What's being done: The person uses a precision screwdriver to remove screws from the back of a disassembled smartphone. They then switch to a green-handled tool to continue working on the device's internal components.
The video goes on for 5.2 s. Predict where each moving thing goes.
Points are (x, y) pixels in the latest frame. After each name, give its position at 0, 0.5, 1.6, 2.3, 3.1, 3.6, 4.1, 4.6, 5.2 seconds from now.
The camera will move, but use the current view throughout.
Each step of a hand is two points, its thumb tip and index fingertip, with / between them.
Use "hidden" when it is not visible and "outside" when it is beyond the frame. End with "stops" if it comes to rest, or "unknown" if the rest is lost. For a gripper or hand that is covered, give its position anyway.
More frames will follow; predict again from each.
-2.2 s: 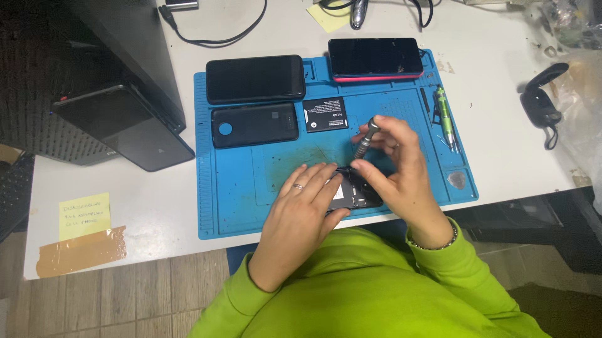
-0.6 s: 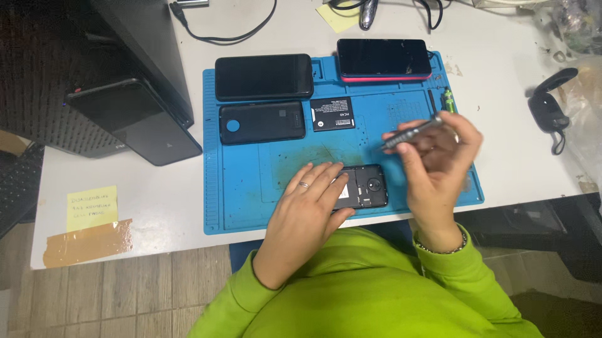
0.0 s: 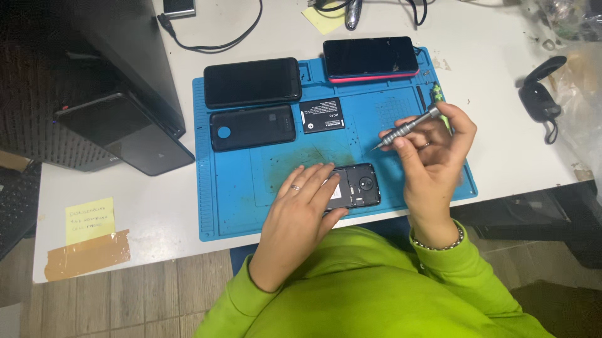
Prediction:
silver precision screwdriver: (405, 129) (373, 139) (365, 144) (362, 142) (364, 140) (368, 139) (361, 138) (369, 137) (363, 137)
right hand: (399, 138)/(438, 108) (368, 151)/(393, 119) (368, 155)/(380, 124) (364, 158)/(372, 123) (364, 157)/(375, 117) (362, 155)/(385, 116) (355, 149)/(385, 126) (362, 146)/(396, 125) (363, 144)/(396, 122)

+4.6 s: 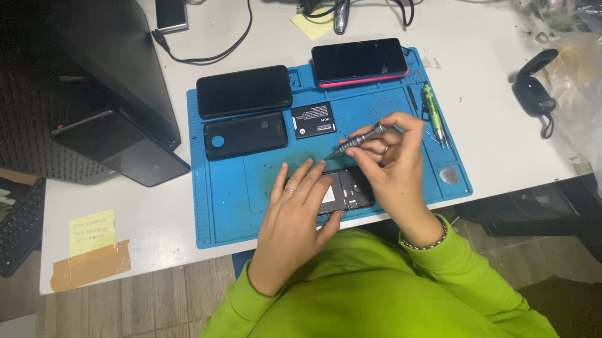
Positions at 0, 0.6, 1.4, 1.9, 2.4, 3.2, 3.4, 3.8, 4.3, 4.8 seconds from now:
silver precision screwdriver: (357, 141) (352, 141) (383, 135) (381, 133) (387, 137) (373, 144) stops
right hand: (350, 150)/(382, 127) (353, 147)/(384, 124) (386, 136)/(416, 103) (374, 144)/(401, 101) (383, 146)/(406, 108) (369, 153)/(382, 116) (373, 152)/(379, 115) (370, 153)/(384, 110) (371, 155)/(378, 116) (370, 156)/(382, 116)

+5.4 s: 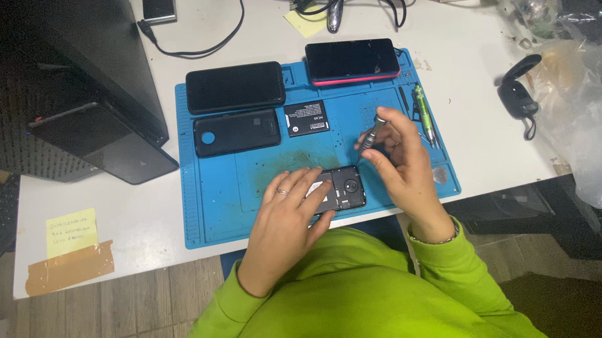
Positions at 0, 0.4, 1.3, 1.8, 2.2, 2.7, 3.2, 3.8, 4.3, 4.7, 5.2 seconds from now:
right hand: (365, 152)/(381, 110) (366, 153)/(381, 109) (370, 153)/(382, 109) (377, 146)/(385, 108) (373, 147)/(389, 105) (372, 147)/(401, 103) (371, 150)/(393, 105) (371, 152)/(382, 112) (374, 150)/(385, 110) stops

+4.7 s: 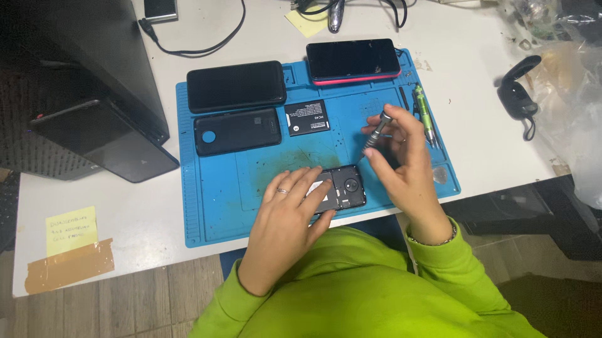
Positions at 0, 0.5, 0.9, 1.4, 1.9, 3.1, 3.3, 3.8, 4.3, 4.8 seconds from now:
silver precision screwdriver: (373, 137) (373, 137) (372, 139) (375, 134) (382, 133) (375, 126) (384, 144) (361, 162) (358, 161) (351, 167)
right hand: (375, 150)/(386, 108) (375, 149)/(387, 107) (377, 149)/(387, 108) (375, 147)/(393, 104) (375, 145)/(402, 103) (366, 139)/(402, 102) (376, 153)/(409, 114) (360, 172)/(386, 132) (357, 173)/(378, 134) (351, 178)/(362, 140)

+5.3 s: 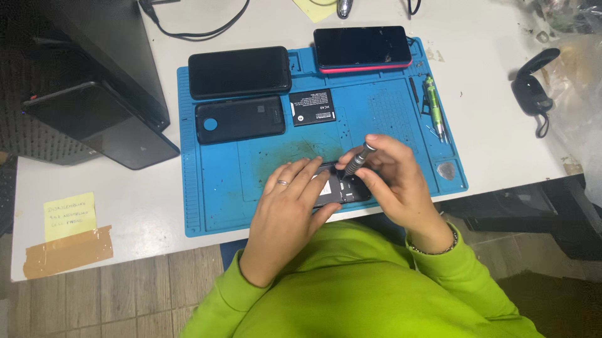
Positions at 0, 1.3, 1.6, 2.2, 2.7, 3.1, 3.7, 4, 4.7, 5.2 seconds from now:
silver precision screwdriver: (357, 161) (336, 175) (338, 172) (391, 133) (394, 137) (398, 137) (397, 137) (399, 136) (399, 135) (400, 143)
left hand: (337, 207)/(329, 175) (337, 207)/(327, 175) (337, 207)/(329, 174) (336, 186)/(337, 178) (344, 182)/(343, 182) (347, 181)/(346, 180) (337, 169)/(331, 171) (307, 150)/(308, 149) (313, 137)/(313, 138) (350, 208)/(348, 167)
right hand: (356, 173)/(368, 133) (349, 176)/(349, 146) (343, 179)/(351, 135) (400, 137)/(405, 103) (402, 139)/(407, 102) (406, 139)/(415, 101) (405, 138)/(415, 101) (405, 139)/(414, 101) (405, 139)/(416, 101) (397, 154)/(427, 106)

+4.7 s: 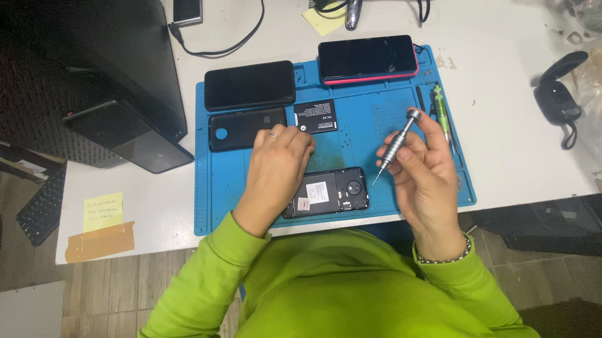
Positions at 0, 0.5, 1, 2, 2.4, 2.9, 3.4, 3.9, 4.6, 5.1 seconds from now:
silver precision screwdriver: (394, 146) (392, 155) (385, 167) (378, 176) (377, 176) (378, 170) (388, 166) (363, 188) (356, 189) (348, 197)
left hand: (310, 148)/(310, 149) (345, 217)/(341, 178) (340, 217)/(337, 181) (339, 216)/(336, 181) (339, 217)/(337, 182) (339, 217)/(336, 182) (338, 217)/(335, 181) (328, 219)/(336, 181) stops
right hand: (399, 150)/(413, 112) (389, 165)/(421, 118) (378, 177)/(406, 136) (376, 185)/(398, 147) (374, 187)/(394, 148) (373, 183)/(393, 140) (384, 177)/(413, 131) (357, 202)/(383, 156) (353, 203)/(372, 162) (348, 207)/(354, 174)

